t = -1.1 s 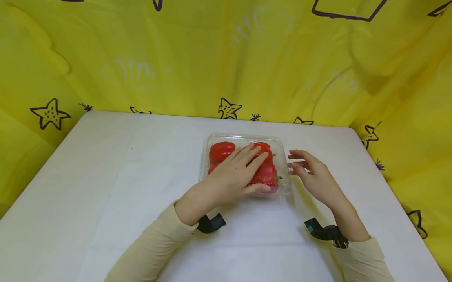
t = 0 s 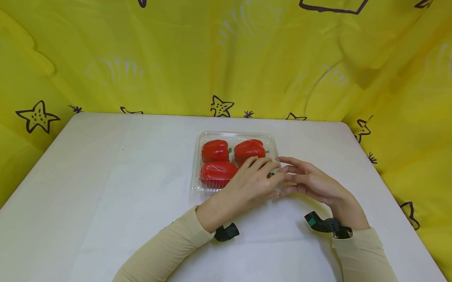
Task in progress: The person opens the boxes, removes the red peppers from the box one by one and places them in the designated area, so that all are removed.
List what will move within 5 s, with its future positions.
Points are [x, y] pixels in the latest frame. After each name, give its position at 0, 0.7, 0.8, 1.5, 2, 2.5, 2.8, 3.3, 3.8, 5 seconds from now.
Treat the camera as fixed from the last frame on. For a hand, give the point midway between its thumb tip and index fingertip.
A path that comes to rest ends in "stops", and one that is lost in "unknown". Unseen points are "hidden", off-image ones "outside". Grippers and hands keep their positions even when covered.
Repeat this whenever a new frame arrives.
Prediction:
left hand: [286, 184] [282, 186] [282, 185] [284, 182] [285, 185] [278, 179] [264, 180] [233, 179] [223, 169] [213, 162]
right hand: [284, 169] [284, 173] [284, 173] [282, 173] [283, 173] [285, 168] [284, 166] [282, 167] [279, 167] [279, 159]

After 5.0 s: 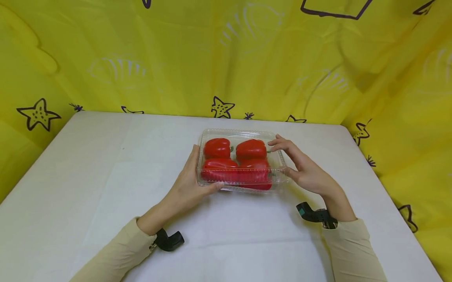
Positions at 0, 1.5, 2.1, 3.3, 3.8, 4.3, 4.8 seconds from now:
red bell pepper: [255, 174] [255, 174] [258, 184] hidden [258, 193] [260, 196] [260, 190]
red bell pepper: [251, 150] [251, 150] [256, 158] hidden [253, 166] [255, 168] [255, 163]
left hand: [214, 162] [213, 167] [215, 176] unknown
right hand: [280, 160] [291, 142] [292, 136] [283, 138] [281, 143] [280, 147] [281, 142]

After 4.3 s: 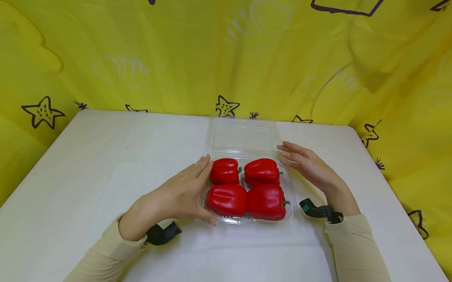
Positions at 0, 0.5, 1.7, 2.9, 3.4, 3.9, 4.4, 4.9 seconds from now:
red bell pepper: [266, 202] [266, 195] [265, 196] [269, 195] [270, 193] [272, 191] [274, 186] [280, 183]
right hand: [286, 148] [287, 143] [262, 196] [270, 194] [273, 194] [277, 193] [276, 190] [280, 185]

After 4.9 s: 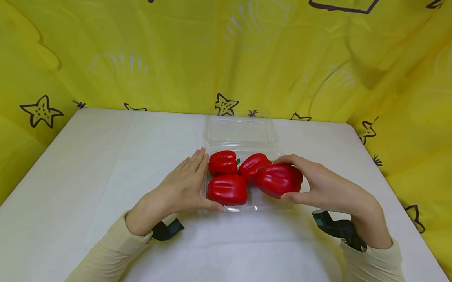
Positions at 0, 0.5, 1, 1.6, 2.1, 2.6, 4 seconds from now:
red bell pepper: [279, 180] [282, 165] [292, 151] [303, 144] [303, 145] [303, 147] [302, 151]
right hand: [279, 182] [282, 165] [293, 152] [303, 144] [303, 146] [303, 147] [305, 152]

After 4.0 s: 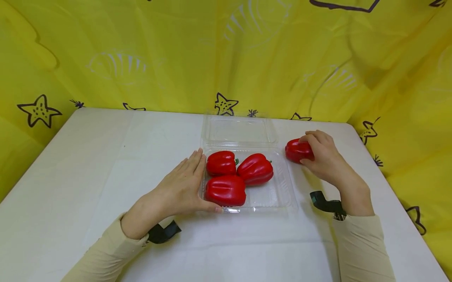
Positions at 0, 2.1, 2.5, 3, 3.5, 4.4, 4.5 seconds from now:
red bell pepper: [255, 169] [254, 171] [257, 172] [264, 165] [270, 159] [289, 149] [291, 149]
right hand: [305, 152] [252, 175] [256, 174] [264, 167] [271, 160] [291, 151] [293, 151]

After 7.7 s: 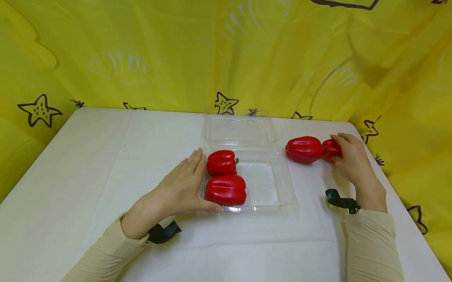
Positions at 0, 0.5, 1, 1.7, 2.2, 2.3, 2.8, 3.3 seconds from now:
right hand: [337, 148] [335, 146] [338, 137] [319, 136] [306, 139] [304, 140] [286, 147] [270, 155]

